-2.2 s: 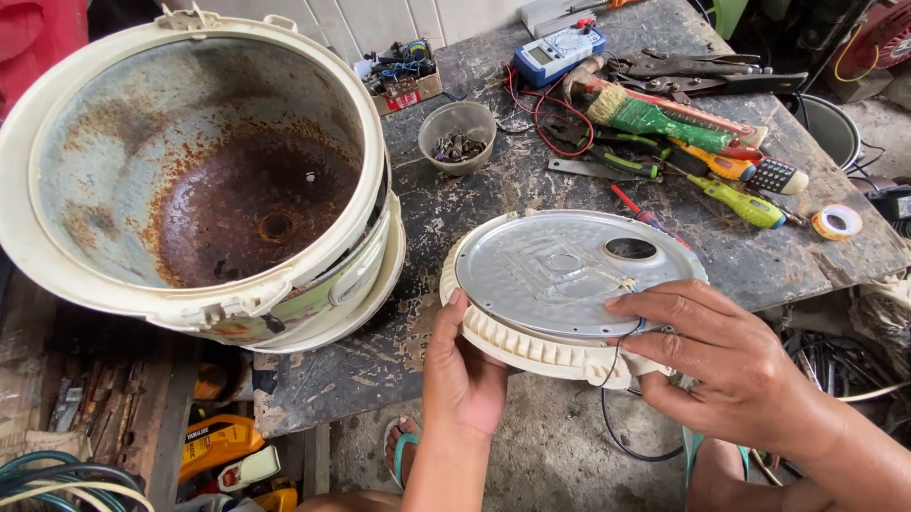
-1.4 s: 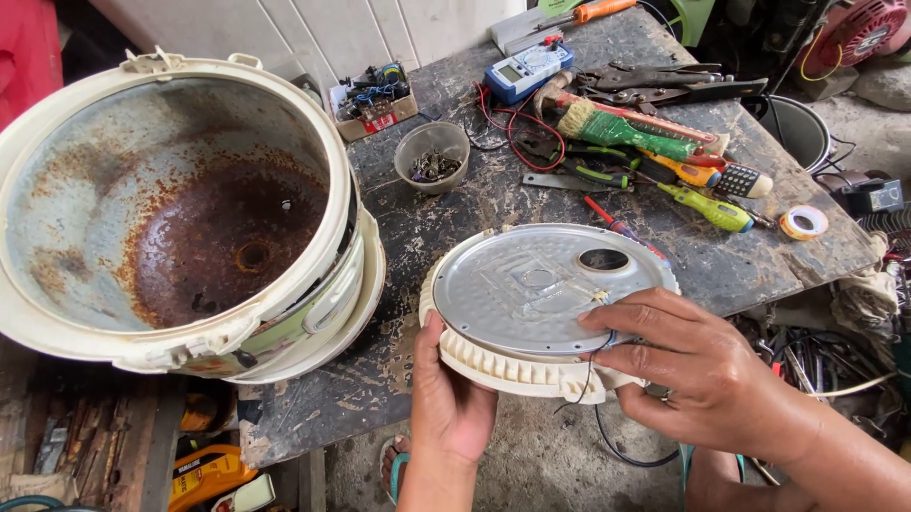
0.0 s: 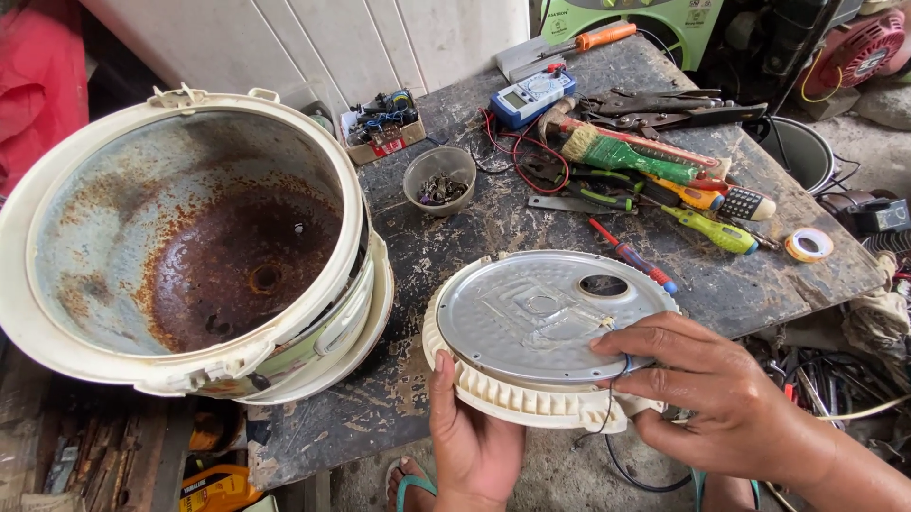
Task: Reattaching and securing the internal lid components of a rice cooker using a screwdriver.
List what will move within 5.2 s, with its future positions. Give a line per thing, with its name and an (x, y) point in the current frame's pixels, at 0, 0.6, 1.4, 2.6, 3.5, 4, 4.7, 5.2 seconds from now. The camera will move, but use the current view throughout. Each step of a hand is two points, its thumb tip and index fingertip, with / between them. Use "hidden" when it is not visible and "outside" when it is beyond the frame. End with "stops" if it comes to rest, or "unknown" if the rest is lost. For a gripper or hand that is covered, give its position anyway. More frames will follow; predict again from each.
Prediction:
round rice cooker inner lid with metal plate and cream rim: (551, 326) (555, 320) (570, 327) (559, 317) (536, 328) (518, 331) (517, 324) (515, 317)
left hand: (441, 357)/(468, 313) (432, 321)/(462, 304) (458, 356)/(469, 343) (468, 365)/(474, 331) (436, 389)/(459, 357) (453, 408)/(457, 363) (463, 401)/(457, 353) (443, 341)/(438, 286)
right hand: (637, 393)/(603, 387) (639, 387)/(612, 380) (672, 394)/(640, 386) (647, 385)/(649, 367) (616, 400)/(620, 386) (599, 404)/(600, 386) (606, 387)/(601, 371) (601, 385)/(594, 370)

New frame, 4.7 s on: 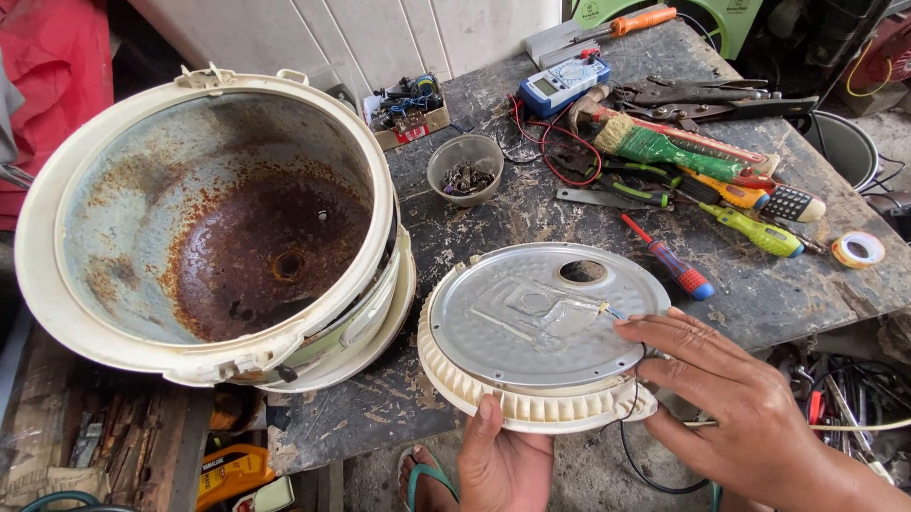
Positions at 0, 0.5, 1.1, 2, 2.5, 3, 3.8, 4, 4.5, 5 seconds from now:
round rice cooker inner lid with metal plate and cream rim: (547, 323) (548, 317) (543, 312) (553, 339) (541, 335) (538, 276) (489, 266) (488, 267) (547, 297) (574, 310)
left hand: (488, 401)/(481, 350) (474, 340)/(467, 281) (485, 362)/(475, 308) (503, 413)/(486, 369) (486, 394)/(470, 344) (491, 289)/(493, 281) (478, 281)/(476, 282) (477, 286)/(469, 284) (495, 330)/(460, 293) (455, 373)/(473, 356)
right hand: (641, 393)/(637, 376) (637, 392)/(630, 375) (652, 385)/(644, 370) (647, 444)/(643, 411) (635, 441)/(631, 392) (647, 341)/(651, 298) (544, 357)/(560, 316) (532, 359)/(546, 322) (568, 387)/(586, 359) (633, 416)/(627, 376)

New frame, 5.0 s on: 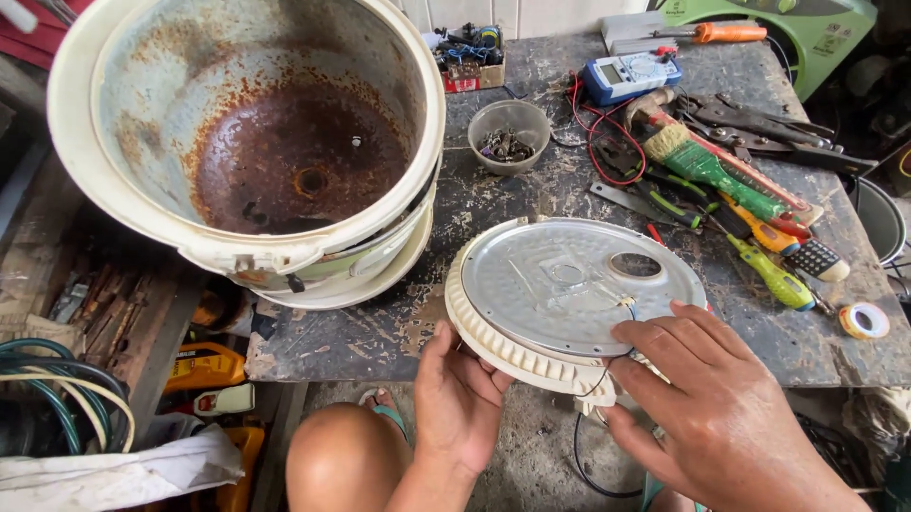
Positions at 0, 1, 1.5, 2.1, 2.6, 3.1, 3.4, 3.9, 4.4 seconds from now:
left hand: (446, 325)/(467, 314) (470, 313)/(484, 286) (456, 331)/(482, 289) (476, 345)/(492, 298) (434, 323)/(478, 278) (436, 312)/(476, 275) (436, 319)/(473, 280) (442, 320)/(486, 278) (444, 334)/(478, 294)
right hand: (607, 407)/(613, 370) (630, 357)/(632, 333) (630, 363)/(632, 349) (648, 363)/(652, 340) (629, 355)/(637, 344) (628, 343)/(640, 339) (626, 347)/(636, 339) (630, 352)/(635, 345) (642, 349)/(644, 350)

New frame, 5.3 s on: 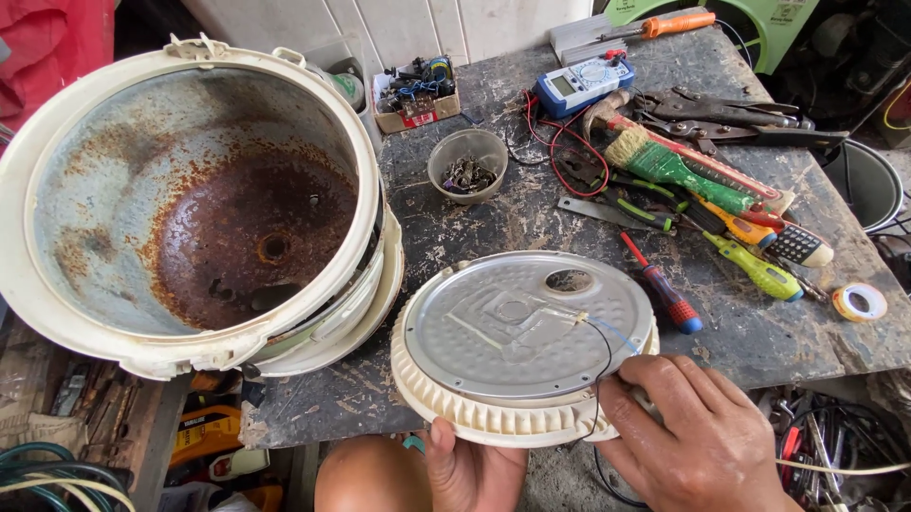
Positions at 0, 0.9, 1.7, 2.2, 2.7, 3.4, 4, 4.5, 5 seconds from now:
left hand: (437, 424)/(453, 348) (435, 420)/(431, 348) (446, 423)/(437, 356) (396, 377)/(413, 336) (402, 384)/(428, 335) (404, 385)/(442, 335) (401, 391)/(443, 332) (396, 402)/(439, 336) (405, 411)/(459, 339)
right hand: (598, 402)/(605, 385) (586, 401)/(592, 387) (595, 401)/(602, 387) (591, 397)/(602, 384) (593, 399)/(603, 380) (601, 405)/(605, 386) (601, 407)/(612, 390) (600, 410)/(607, 394) (608, 417)/(622, 398)

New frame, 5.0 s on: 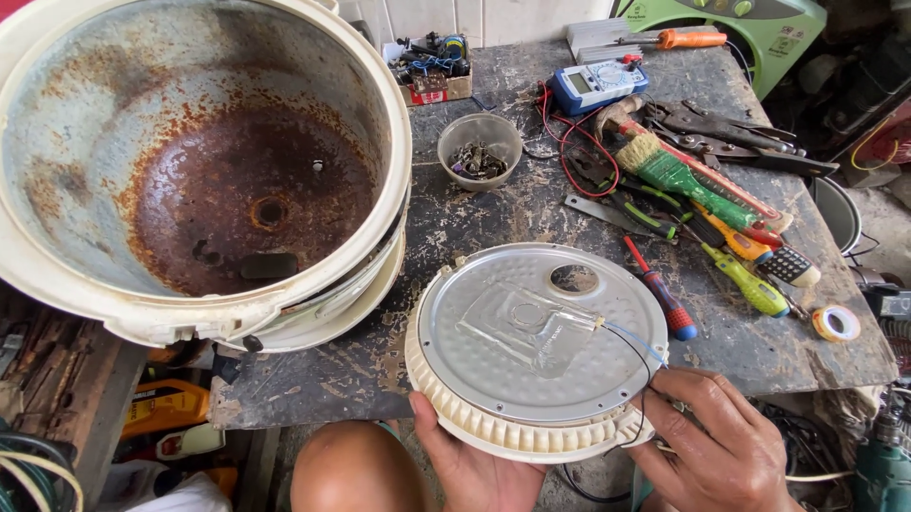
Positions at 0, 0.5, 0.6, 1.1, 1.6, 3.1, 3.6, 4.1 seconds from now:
round rice cooker inner lid with metal plate and cream rim: (539, 341) (521, 350) (520, 353) (522, 349) (528, 348) (513, 357) (519, 343) (525, 340)
left hand: (416, 398)/(474, 327) (501, 458)/(482, 372) (514, 469)/(480, 377) (508, 457)/(476, 367) (517, 463)/(493, 371) unknown
right hand: (625, 417)/(638, 398) (626, 417)/(636, 396) (634, 416)/(636, 398) (623, 417)/(636, 394) (636, 409)/(642, 391) (623, 429)/(635, 393) (614, 427)/(617, 397) (620, 435)/(627, 398)

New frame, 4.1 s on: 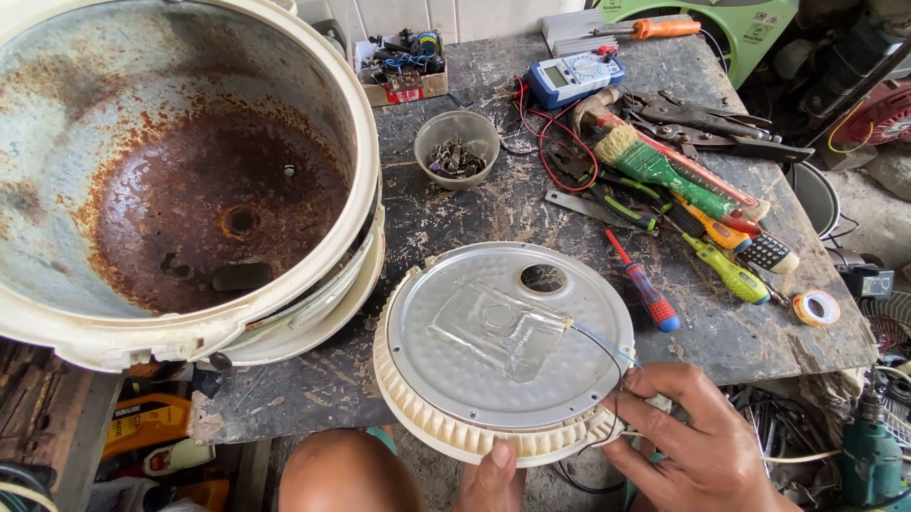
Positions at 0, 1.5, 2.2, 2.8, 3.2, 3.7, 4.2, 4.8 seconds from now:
round rice cooker inner lid with metal plate and cream rim: (508, 344) (502, 341) (508, 340) (511, 340) (508, 333) (510, 334) (510, 337) (532, 306)
left hand: (502, 446)/(479, 381) (432, 435)/(486, 355) (430, 426)/(477, 362) (433, 429)/(481, 364) (489, 405)/(495, 374) (508, 418)/(518, 414) (503, 420)/(514, 424) (543, 467)/(549, 454)
right hand: (605, 439)/(611, 400) (571, 451)/(595, 396) (573, 455)/(575, 411) (567, 455)/(572, 421) (555, 449)/(558, 426) (553, 448)/(559, 435) (544, 448)/(535, 427) (599, 393)/(603, 352)

